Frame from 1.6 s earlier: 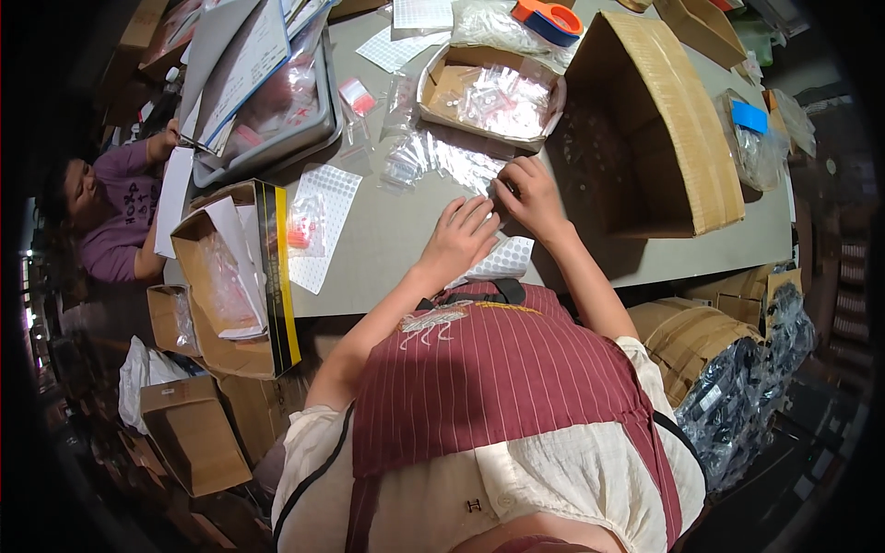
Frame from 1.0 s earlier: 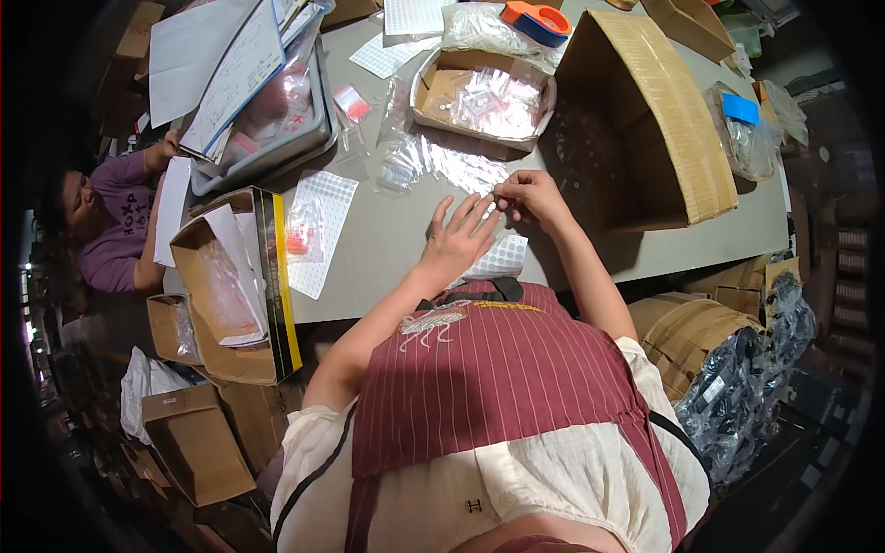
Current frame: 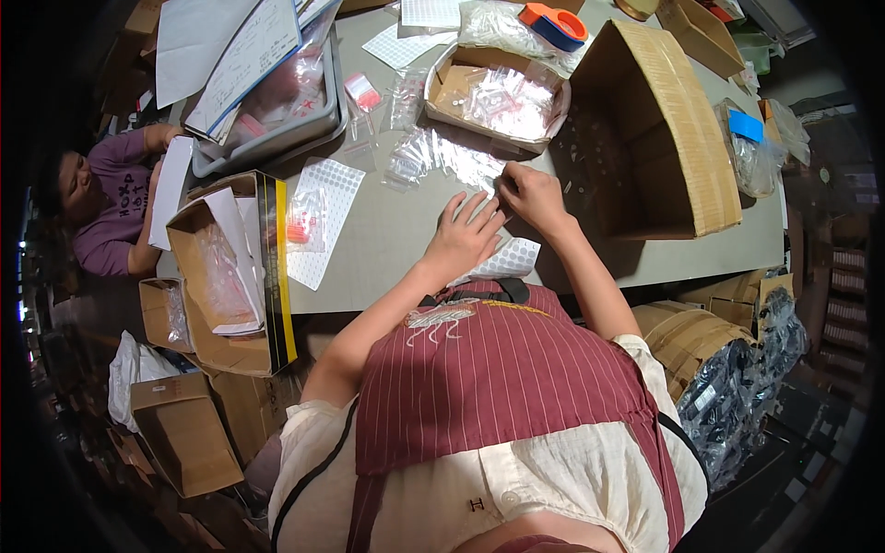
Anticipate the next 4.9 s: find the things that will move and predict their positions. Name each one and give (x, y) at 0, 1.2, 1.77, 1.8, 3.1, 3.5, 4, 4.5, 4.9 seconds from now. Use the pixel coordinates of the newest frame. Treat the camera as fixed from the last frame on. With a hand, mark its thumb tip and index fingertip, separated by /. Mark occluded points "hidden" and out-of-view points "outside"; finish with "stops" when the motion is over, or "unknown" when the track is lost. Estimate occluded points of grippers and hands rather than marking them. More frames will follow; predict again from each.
sheet of round stickers: (509, 259) (509, 259) (509, 259) (509, 259) (509, 259) (509, 259) (491, 245) (486, 244) (483, 248)
bunch of small clear zip bags: (495, 188) (498, 185) (510, 179) (509, 178) (512, 212) (566, 169) (577, 147) hidden hidden
left hand: (495, 238)/(500, 216) (495, 238)/(502, 213) (496, 239)/(501, 214) (496, 238)/(501, 213) (493, 237)/(497, 206) (491, 234)/(482, 196) (431, 214)/(436, 196) (466, 227)/(465, 203) (476, 221)/(475, 197)
right hand: (501, 179)/(510, 178) (504, 189)/(506, 186) (511, 172)/(524, 172) (514, 174)/(526, 174) (523, 215)/(527, 203) (568, 173)/(568, 171) (586, 158)/(609, 141) (525, 203)/(523, 186) (487, 217)/(483, 202)

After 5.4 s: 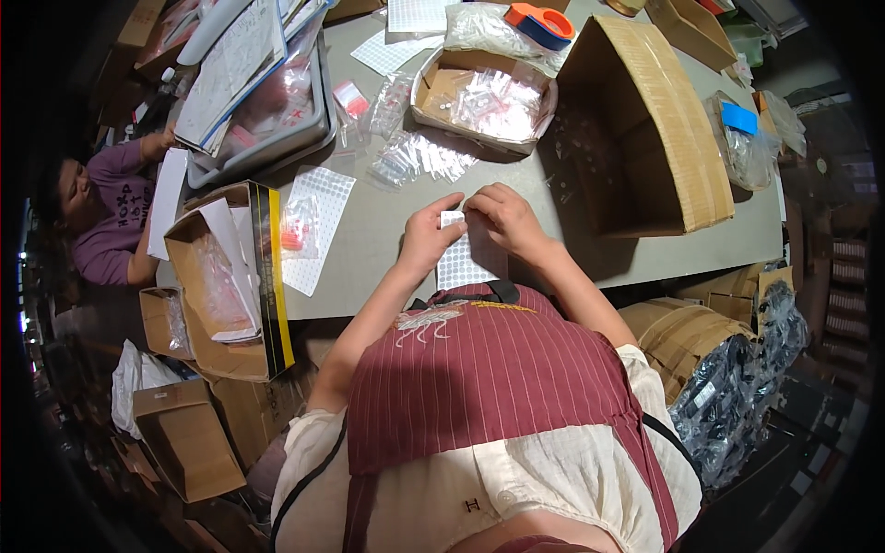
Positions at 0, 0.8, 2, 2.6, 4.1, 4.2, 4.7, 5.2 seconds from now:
small clear zip bag: hidden (500, 167) (472, 194) (468, 193) (514, 152) (514, 152) (514, 145) (502, 161)
left hand: (463, 228)/(462, 199) (483, 187)/(494, 162) (465, 222)/(479, 202) (450, 230)/(462, 213) (503, 179)/(499, 137) (503, 179)/(504, 143) (496, 183)/(505, 159) (497, 208)/(510, 188)
right hand: (477, 219)/(473, 209) (519, 164)/(515, 163) (487, 184)/(485, 183) (481, 205)/(481, 199) (528, 182)/(524, 150) (524, 178)/(522, 149) (524, 151)/(521, 137) (520, 165)/(515, 151)

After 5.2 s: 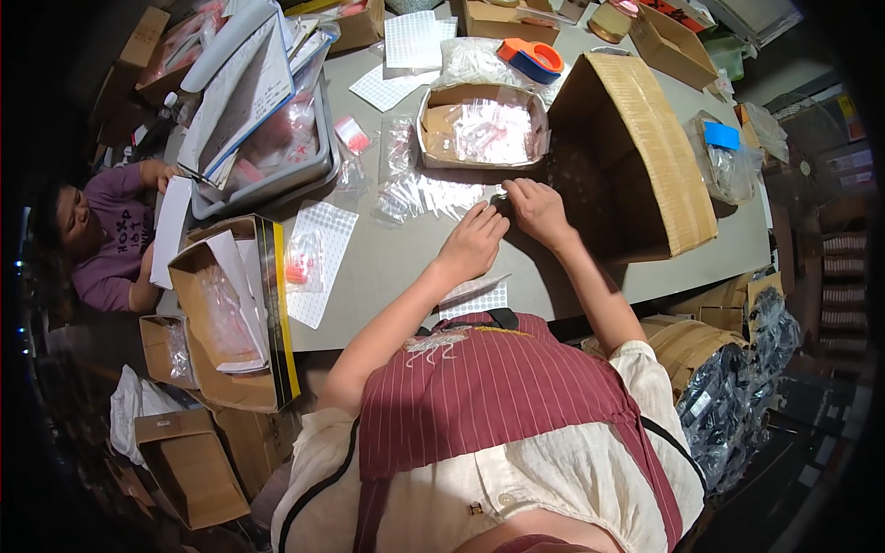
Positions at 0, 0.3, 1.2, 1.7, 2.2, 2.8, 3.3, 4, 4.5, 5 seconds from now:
sheet of round stickers: (474, 296) (474, 296) (474, 296) (474, 296) (482, 280) (474, 280) (475, 281) (476, 281) (485, 288) (485, 288)
small clear zip bag: (496, 195) (494, 196) (488, 219) (499, 206) (561, 160) hidden hidden hidden hidden hidden
left hand: (493, 240)/(505, 221) (493, 239)/(504, 221) (465, 254)/(483, 235) (430, 237)/(439, 220) (418, 257)/(426, 247) (468, 264)/(469, 239) (472, 259)/(476, 235) (469, 257)/(474, 233) (474, 230)/(477, 201) (485, 249)/(488, 220)
right hand: (514, 198)/(509, 185) (508, 200)/(504, 190) (496, 231)/(500, 220) (508, 220)/(513, 216) (570, 155)/(576, 153) (495, 254)/(494, 239) (495, 247)/(496, 241) (493, 242)/(493, 241) (514, 200)/(513, 203) (505, 224)/(506, 219)

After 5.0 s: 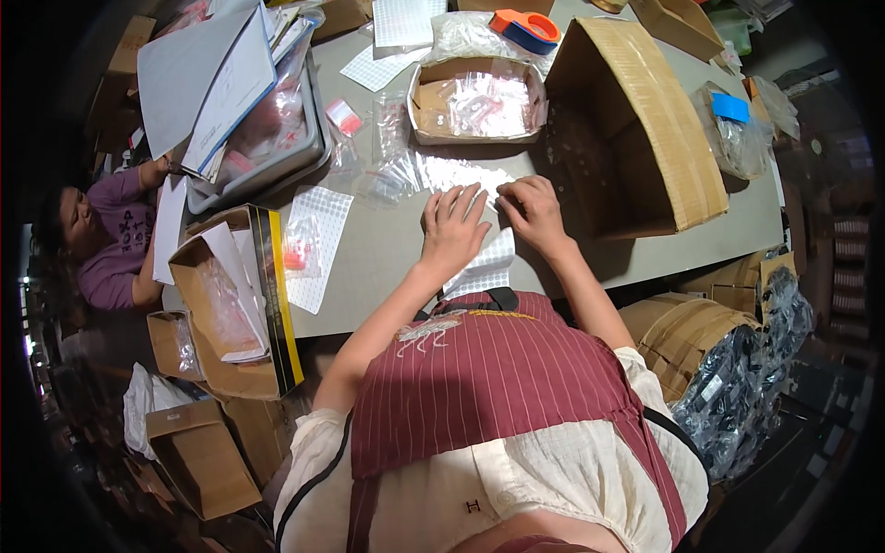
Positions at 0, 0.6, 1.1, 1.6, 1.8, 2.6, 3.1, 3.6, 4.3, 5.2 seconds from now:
left hand: (486, 226)/(487, 196) (495, 236)/(504, 210) (490, 228)/(496, 208) (481, 218)/(485, 205) (483, 218)/(486, 206) (482, 221)/(486, 194) (482, 219)/(485, 190) (483, 218)/(484, 190) (480, 208)/(480, 181) (472, 194)/(466, 192)
right hand: (506, 199)/(507, 194) (522, 207)/(520, 199) (513, 234)/(510, 223) (500, 239)/(500, 225) (501, 234)/(500, 226) (499, 212)/(506, 210) (499, 196)/(498, 187) (498, 208)/(499, 201) (502, 211)/(498, 201) (501, 217)/(498, 208)

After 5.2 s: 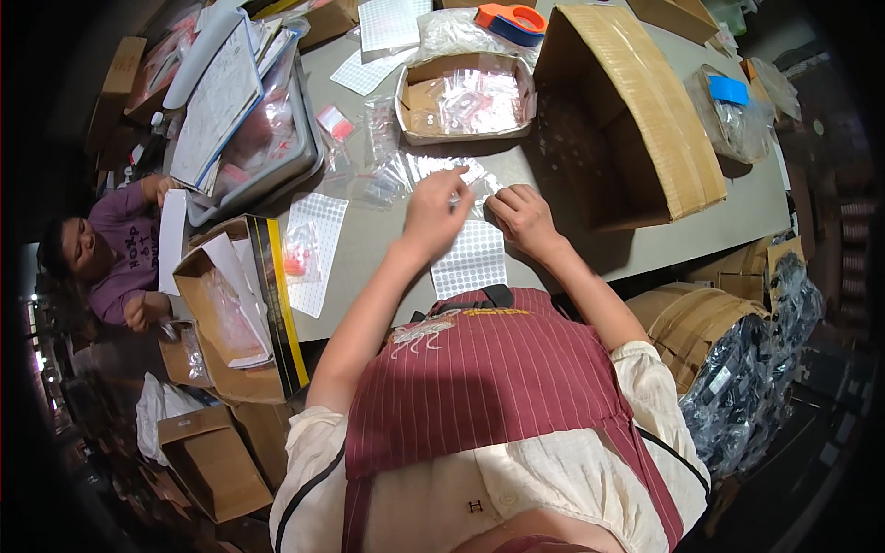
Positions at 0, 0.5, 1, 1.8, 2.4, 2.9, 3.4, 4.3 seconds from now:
left hand: (465, 191)/(459, 190) (491, 226)/(487, 216) (491, 226)/(487, 218) (489, 228)/(491, 217) (489, 228)/(490, 216) (490, 226)/(491, 215) stops
right hand: (496, 213)/(492, 204) (492, 174)/(498, 169) (485, 174)/(495, 169) (498, 176)/(505, 179) (499, 181)/(502, 185) (497, 181)/(505, 187) (480, 174)/(494, 169) (484, 168)/(498, 171)

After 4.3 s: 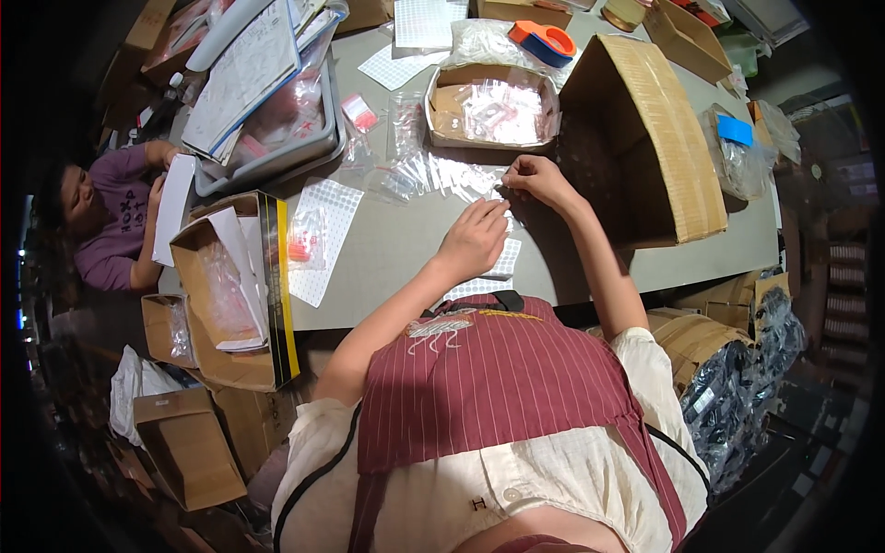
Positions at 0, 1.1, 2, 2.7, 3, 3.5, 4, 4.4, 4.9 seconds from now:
bunch of small clear zip bags: (505, 199) (513, 211) (506, 208) (483, 189) (495, 197) (496, 199) (570, 145) (555, 136) (560, 148)
left hand: (503, 233)/(505, 219) (504, 233)/(506, 219) (492, 228)/(490, 224) (469, 184)/(477, 182) (470, 181)/(478, 185) (481, 185)/(489, 189) (484, 188)/(487, 182) (515, 198)/(523, 170) (465, 197)/(477, 178)
right hand: (500, 179)/(513, 184) (491, 187)/(524, 192) (523, 209)/(524, 197) (523, 186)/(518, 175) (517, 187)/(511, 169) (504, 196)/(498, 190) (586, 128)/(579, 128) (587, 120)/(600, 114) (568, 132)/(594, 117)

